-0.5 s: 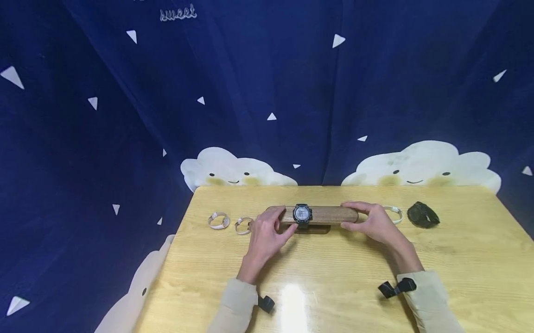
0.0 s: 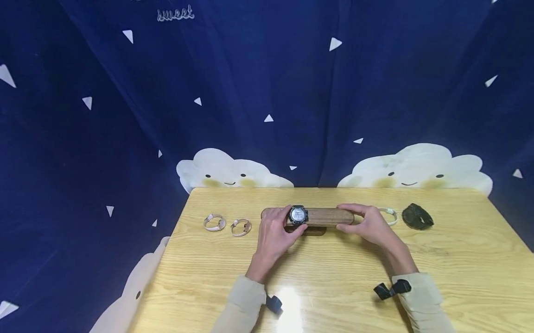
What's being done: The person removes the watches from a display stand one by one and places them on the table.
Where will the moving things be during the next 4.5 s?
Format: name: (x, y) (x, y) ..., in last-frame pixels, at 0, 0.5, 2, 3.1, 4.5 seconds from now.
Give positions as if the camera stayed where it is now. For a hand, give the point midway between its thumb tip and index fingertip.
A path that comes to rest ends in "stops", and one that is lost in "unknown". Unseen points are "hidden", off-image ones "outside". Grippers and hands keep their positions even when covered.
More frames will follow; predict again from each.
black digital wristwatch: (298, 216) (296, 216) (292, 216) (284, 216) (269, 215)
left hand: (301, 216) (300, 216) (295, 217) (287, 218) (273, 216)

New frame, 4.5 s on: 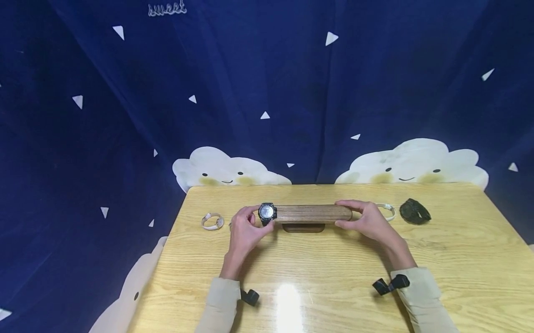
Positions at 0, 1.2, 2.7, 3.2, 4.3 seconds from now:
black digital wristwatch: (267, 213) (251, 210) (243, 204) (243, 202) (251, 204)
left hand: (271, 214) (254, 212) (246, 205) (247, 203) (255, 204)

